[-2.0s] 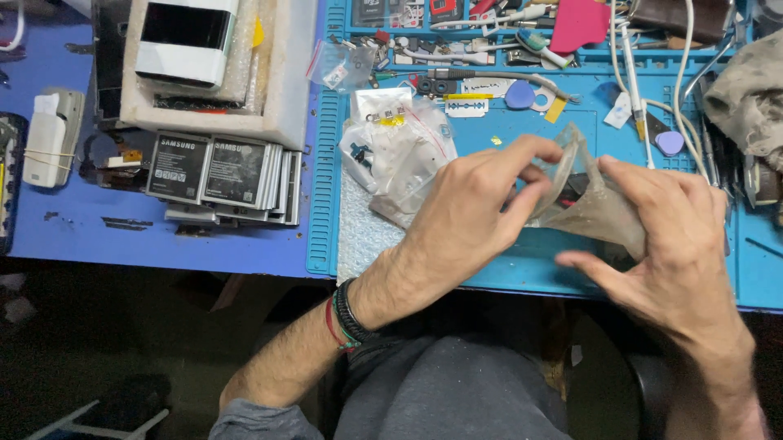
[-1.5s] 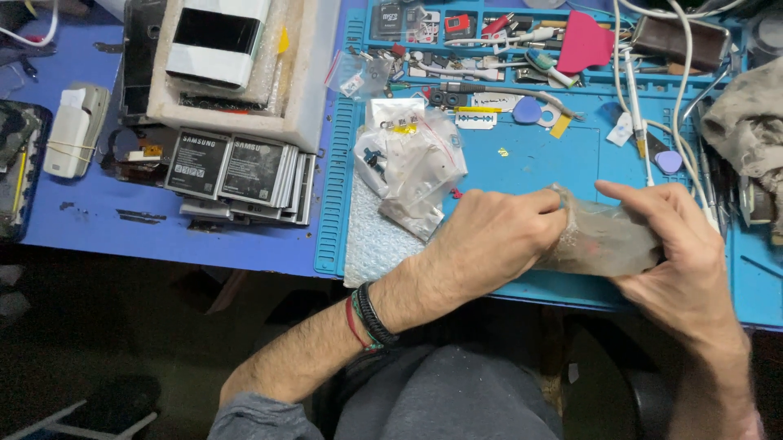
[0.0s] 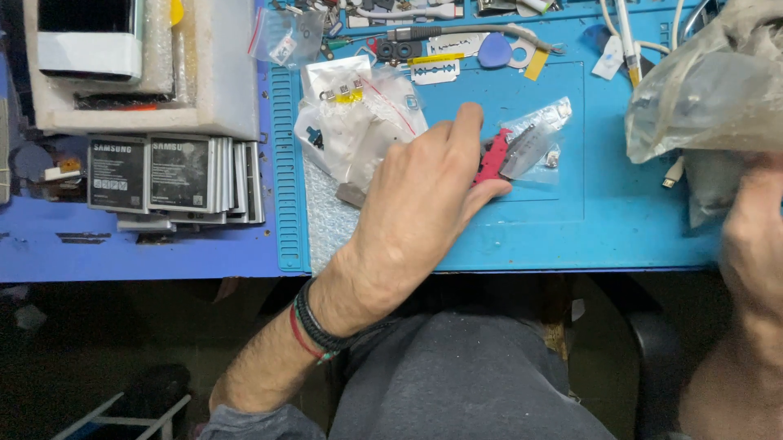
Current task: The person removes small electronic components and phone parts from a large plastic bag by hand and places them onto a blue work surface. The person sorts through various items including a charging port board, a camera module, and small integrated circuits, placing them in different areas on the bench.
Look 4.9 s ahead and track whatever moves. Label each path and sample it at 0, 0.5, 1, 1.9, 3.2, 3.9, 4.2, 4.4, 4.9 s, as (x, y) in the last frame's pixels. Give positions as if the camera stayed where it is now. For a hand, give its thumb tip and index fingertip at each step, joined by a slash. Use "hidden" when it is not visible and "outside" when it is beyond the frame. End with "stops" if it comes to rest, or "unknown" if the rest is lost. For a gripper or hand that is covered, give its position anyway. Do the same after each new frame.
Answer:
large translucent plastic bag: (710, 98) (656, 107) stops
long black component tape strip: (524, 149) (534, 144) (545, 160) (532, 171) (356, 97) stops
short black component tape strip: hidden (498, 149) (498, 149) (498, 149) (498, 149) (512, 175) (514, 182) (514, 179) (513, 173)
red circuit board: (493, 156) (510, 200) stops
small zip bag with metal connector: (541, 165) (553, 224) stops
left hand: (513, 196)/(473, 135) (527, 194)/(506, 115) (496, 171)/(520, 149) (510, 182)/(506, 151) (391, 138)/(393, 122) (514, 196)/(486, 170) (513, 199)/(509, 164) (496, 175)/(525, 165) (490, 184)/(495, 182)
right hand: (748, 188)/(762, 155) (571, 187)/(586, 175) (545, 185)/(556, 156) (544, 181)/(563, 145) (543, 186)/(559, 162) (543, 185)/(557, 163) (530, 189)/(544, 154) (536, 188)/(541, 178) (554, 198)/(568, 176)

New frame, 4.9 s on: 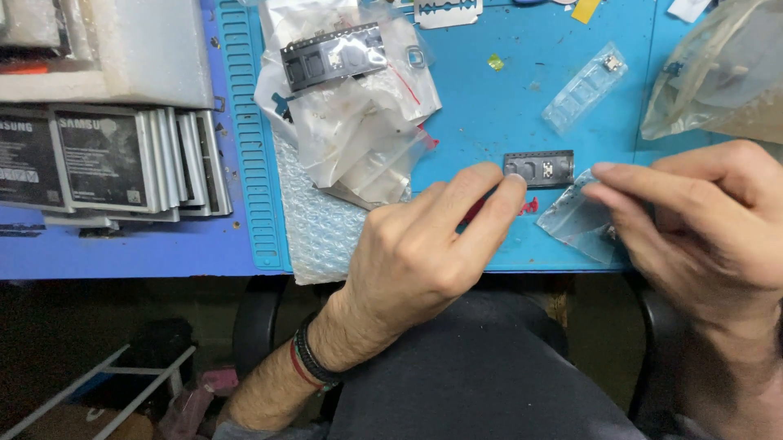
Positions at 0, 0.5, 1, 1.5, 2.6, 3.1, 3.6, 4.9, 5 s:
short black component tape strip: (538, 169) (544, 171) (335, 58) (352, 88) stops
red circuit board: (499, 209) (499, 209) (499, 209) (505, 215) (340, 92) stops
clear blister strip with one connector: (585, 89) (585, 89) (585, 89) (585, 89) (587, 86) (523, 121) (563, 115) hidden hidden
left hand: (507, 184)/(513, 181) (527, 179)/(531, 145) (281, 52)/(294, 56) (492, 210)/(476, 207) (330, 238)/(337, 201) (404, 248)/(457, 227) (511, 131)/(517, 112) (571, 267)/(570, 233) (600, 249)/(635, 212)
right hand: (582, 190)/(604, 164) (558, 172)/(588, 147) (568, 165)/(582, 136) (612, 141)/(618, 133) (615, 143)/(564, 96) (558, 131)/(540, 103) (717, 192)/(719, 172) (767, 177)/(760, 163) (756, 177)/(750, 163)

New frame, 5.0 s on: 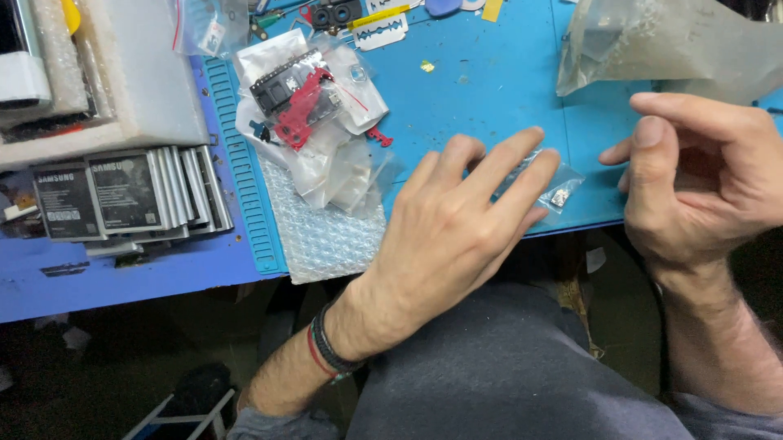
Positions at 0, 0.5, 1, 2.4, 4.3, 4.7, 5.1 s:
large translucent plastic bag: (661, 49) (661, 49) (661, 49) (613, 152) (699, 27) (641, 64) (641, 64)
small zip bag with metal connector: (547, 183) (362, 119) (324, 111) stops
small clear zip bag with red seal: hidden hidden hidden hidden (496, 142) (467, 146) (454, 142)
left hand: (537, 201)/(547, 157) (369, 123)/(353, 82) (359, 95)/(319, 48) (514, 199)/(645, 105) (499, 137)/(497, 90) (427, 152)/(451, 116) (482, 150)/(490, 99)
right hand: (654, 113)/(651, 104) (636, 120)/(632, 110) (695, 75)/outside (599, 150)/(619, 93) (686, 61)/outside (643, 197)/(653, 182) (549, 127)/(550, 117)

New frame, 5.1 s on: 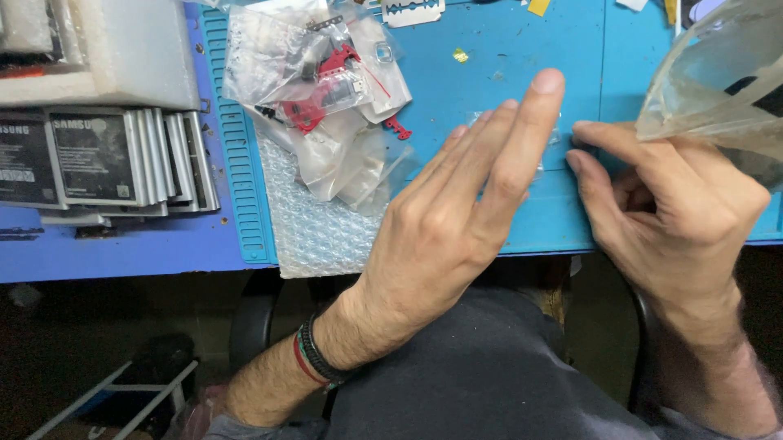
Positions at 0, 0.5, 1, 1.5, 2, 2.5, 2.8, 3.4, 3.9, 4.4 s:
small clear zip bag with red seal: (489, 147) (490, 136) (462, 111) (461, 118) (461, 118) (461, 118) (461, 118) (464, 119) (435, 20) (280, 77)
short clear blister strip with connectors: hidden (542, 133) (533, 146) (554, 175) (535, 172) (537, 183) (452, 148) (295, 82) hidden hidden
left hand: (518, 160)/(548, 107) (482, 165)/(495, 139) (491, 180)/(502, 158) (551, 213)/(519, 163) (524, 191)/(509, 186) (529, 196)/(521, 155) (394, 115)/(351, 73) (472, 138)/(474, 131) (442, 75)/(445, 62) (435, 172)/(429, 152)
right hand: (583, 140)/(588, 130) (578, 146)/(585, 132) (542, 159)/(530, 121) (586, 165)/(567, 176) (555, 187)/(563, 207) (560, 190)/(573, 206) (564, 183)/(586, 173) (574, 162)/(574, 166) (568, 159)/(570, 162) (535, 159)/(545, 133)

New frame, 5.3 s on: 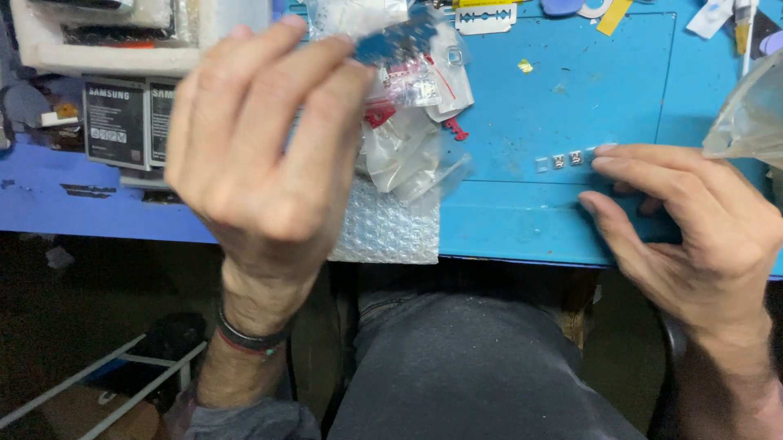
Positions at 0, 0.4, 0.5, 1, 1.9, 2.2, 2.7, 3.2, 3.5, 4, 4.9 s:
blue charging port board: (396, 43) (381, 52) (381, 52) (381, 52) (555, 167) (615, 206) (605, 200) (613, 195) (602, 207) (575, 205) (368, 61)
left hand: (357, 69)/(371, 81) (409, 122)/(392, 105) (504, 157)/(489, 151) (555, 162)/(548, 194) (393, 25)/(393, 7) (598, 203)/(597, 208) (571, 182)/(585, 209) (580, 203)/(600, 184) (587, 253)/(605, 175) (562, 225)/(575, 176) (419, 138)/(415, 93)
right hand: (582, 185)/(606, 165) (603, 164)/(621, 151) (603, 164)/(619, 144) (610, 175)/(597, 171) (588, 177)/(586, 170) (599, 237)/(649, 179) (611, 230)/(658, 193) (624, 203)/(651, 195) (625, 192)/(651, 214) (612, 192)/(672, 173) (594, 183)/(598, 174)

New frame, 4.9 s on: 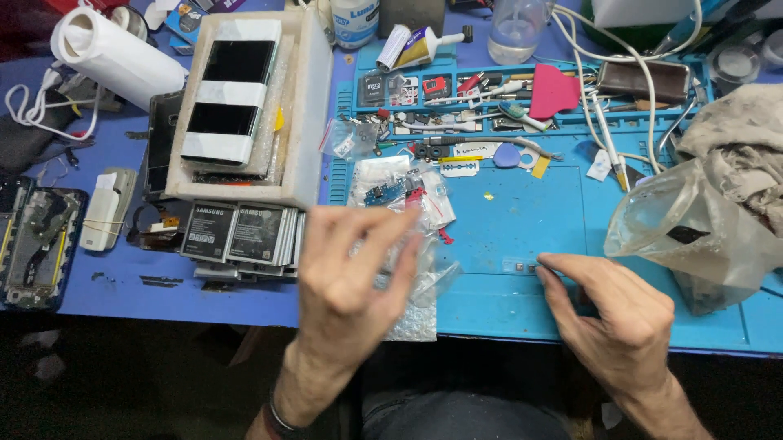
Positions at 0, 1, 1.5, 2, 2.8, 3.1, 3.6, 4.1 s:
large translucent plastic bag: (691, 232) (691, 232) (691, 232) (691, 232) (603, 268) (585, 271) (589, 268) (587, 255)
narrow clear blister strip with two connectors: (525, 266) (513, 243) hidden hidden hidden hidden hidden hidden
left hand: (423, 235)/(420, 210) (485, 240)/(481, 242) (377, 204)/(378, 191) (545, 266)/(561, 227) (622, 273)/(639, 235) (560, 284)/(611, 248) (557, 277)/(557, 265) (552, 261)/(544, 260)
right hand: (544, 268)/(544, 261) (559, 273)/(568, 259) (563, 267)/(561, 266) (686, 270)/outside (638, 294)/(709, 240) (622, 282)/(674, 235) (618, 288)/(664, 251) (622, 272)/(660, 230)

